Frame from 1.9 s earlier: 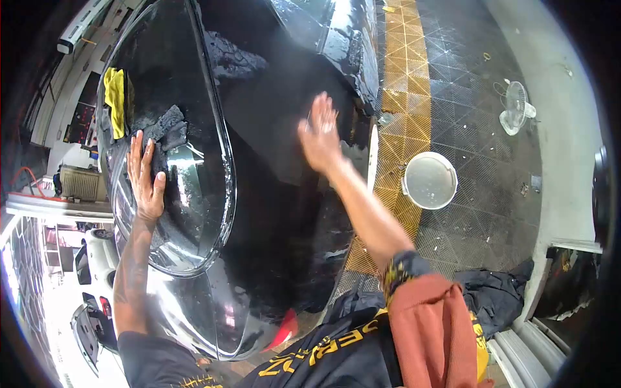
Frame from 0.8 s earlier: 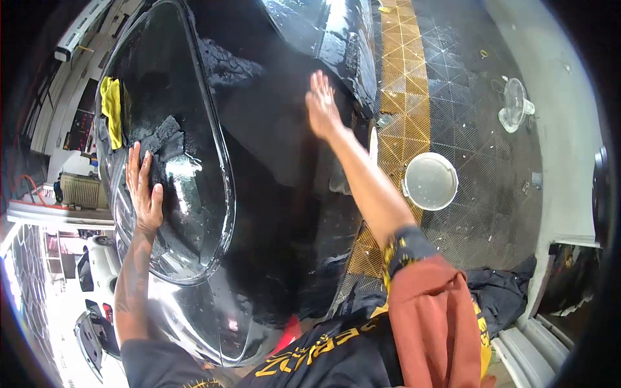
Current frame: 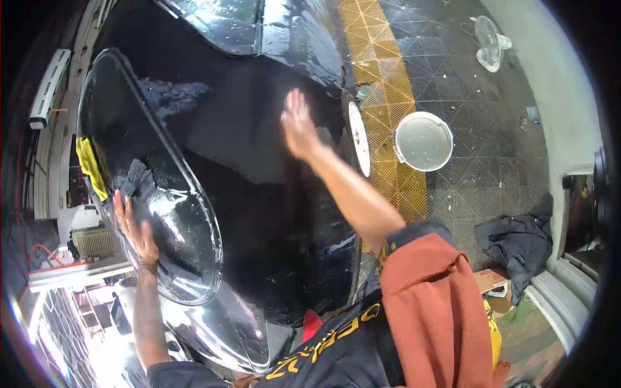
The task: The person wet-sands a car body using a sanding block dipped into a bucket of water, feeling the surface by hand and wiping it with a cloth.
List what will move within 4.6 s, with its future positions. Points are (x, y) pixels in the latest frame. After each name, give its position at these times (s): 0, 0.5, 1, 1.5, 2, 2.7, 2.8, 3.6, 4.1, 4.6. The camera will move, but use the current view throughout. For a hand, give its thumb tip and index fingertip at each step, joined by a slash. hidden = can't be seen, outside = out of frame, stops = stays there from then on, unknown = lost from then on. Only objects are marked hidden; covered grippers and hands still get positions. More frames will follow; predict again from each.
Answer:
sanding block wrapped in dark sandpaper: hidden hidden hidden hidden hidden (279, 138) (281, 204) (284, 268) (313, 356) (306, 366)
left hand: (143, 223)/(127, 196) (147, 222)/(127, 195) (144, 222)/(126, 195) (145, 225)/(128, 198) (143, 222)/(126, 197) (143, 222)/(126, 199) (143, 222)/(125, 199) (143, 259)/(120, 250) (298, 354)/(294, 344) (301, 375)/(305, 363)
right hand: (283, 118)/(292, 96) (300, 103)/(312, 91) (276, 143)/(277, 112) (283, 128)/(281, 102) (282, 183)/(286, 153) (278, 158)/(279, 130) (279, 207)/(277, 175) (283, 269)/(277, 244) (318, 356)/(302, 341) (306, 381)/(305, 349)

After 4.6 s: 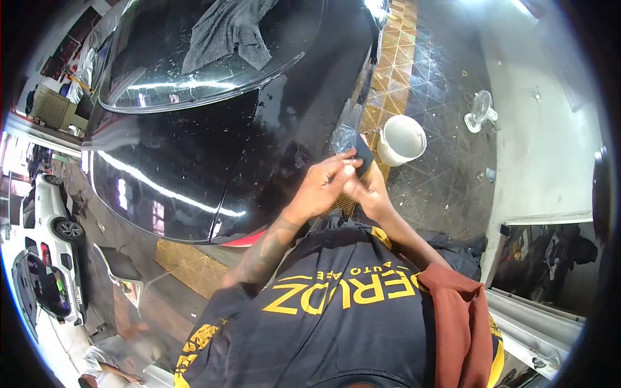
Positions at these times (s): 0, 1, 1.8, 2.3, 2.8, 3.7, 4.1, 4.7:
sanding block wrapped in dark sandpaper: (361, 155) (323, 112) (341, 84) (343, 73) (359, 57) (385, 124) (374, 110) (342, 76)
left hand: (350, 170)/(355, 159) (280, 64)/(281, 40) (279, 62)/(280, 40) unknown
right hand: (352, 181)/(359, 142) (321, 110)/(334, 91) (338, 83)/(347, 66) (343, 77)/(347, 61) (354, 63)/(358, 53) (429, 93)/(384, 109) (393, 128)/(371, 103) (327, 84)/(342, 71)

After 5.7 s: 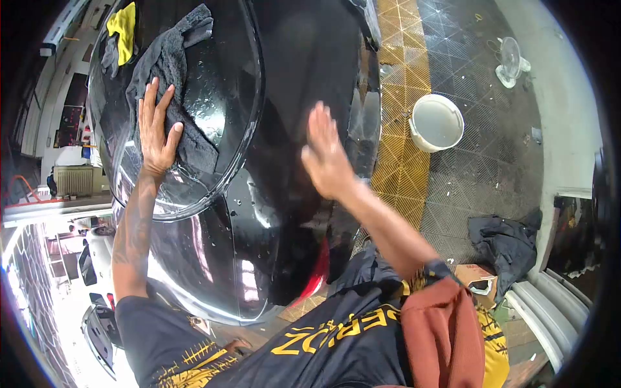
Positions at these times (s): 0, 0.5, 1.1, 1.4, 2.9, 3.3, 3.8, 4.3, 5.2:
sanding block wrapped in dark sandpaper: (313, 131) (338, 87) (330, 109) (332, 136) (331, 140) (323, 153) (323, 115) (310, 120) (286, 235)
right hand: (308, 150)/(315, 114) (329, 108)/(336, 78) (325, 117)/(335, 85) (328, 137)/(335, 106) (326, 142)/(333, 109) (318, 156)/(328, 119) (309, 134)/(322, 99) (301, 139)/(309, 107) (276, 232)/(291, 199)

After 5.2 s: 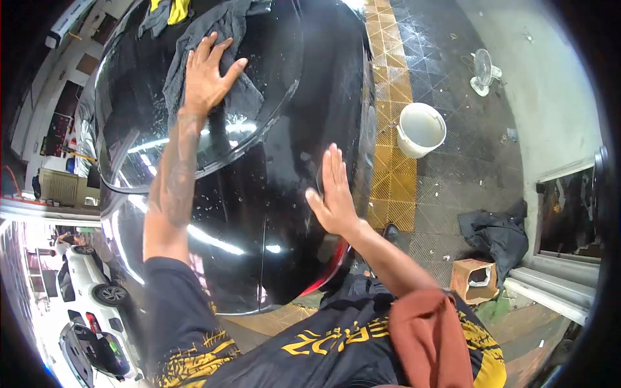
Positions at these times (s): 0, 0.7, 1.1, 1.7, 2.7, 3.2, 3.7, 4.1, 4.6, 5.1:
left hand: (243, 61)/(232, 35) (288, 21)/(292, 13) (296, 24)/(293, 21) (293, 25)/(288, 24) (293, 26)/(288, 26) stops
right hand: (314, 178)/(332, 140) (330, 140)/(332, 108) (327, 153)/(333, 118) (331, 108)/(334, 84) (349, 144)/(350, 117) (339, 103)/(348, 79) (339, 98)/(340, 73) (346, 104)/(347, 81) (354, 104)/(353, 82) (359, 73)/(357, 60)

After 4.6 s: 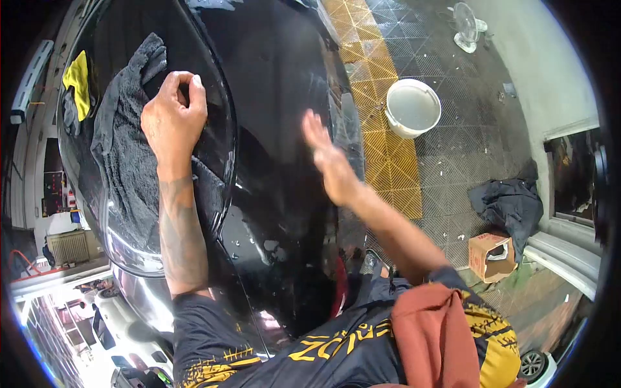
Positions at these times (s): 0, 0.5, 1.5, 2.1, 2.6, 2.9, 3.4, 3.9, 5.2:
right hand: (316, 149)/(309, 114) (317, 93)/(311, 71) (317, 138)/(313, 107) (314, 86)/(306, 65) (309, 108)/(309, 80) (312, 90)/(306, 68) (315, 85)/(305, 65) (312, 53)/(305, 42) (323, 139)/(314, 111)

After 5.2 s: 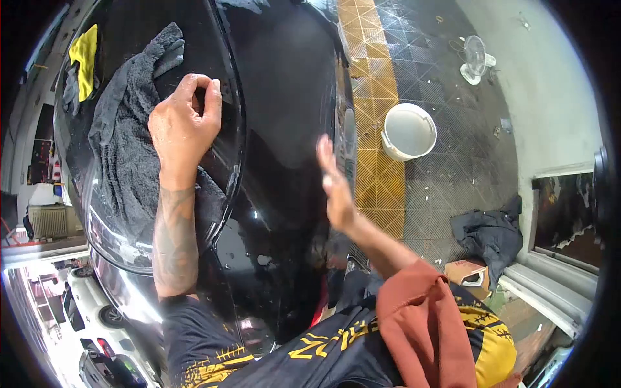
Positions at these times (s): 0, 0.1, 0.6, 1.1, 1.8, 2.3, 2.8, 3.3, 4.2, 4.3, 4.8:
sanding block wrapped in dark sandpaper: hidden hidden (328, 133) hidden hidden hidden hidden hidden hidden hidden (311, 184)
right hand: (328, 163)/(323, 133) (328, 158)/(323, 129) (330, 152)/(326, 123) (308, 186)/(316, 152) (307, 137)/(309, 101) (293, 174)/(293, 135) (283, 210)/(287, 170) (281, 130)/(288, 98) (307, 124)/(308, 93) (306, 163)/(307, 129) (311, 187)/(315, 151)

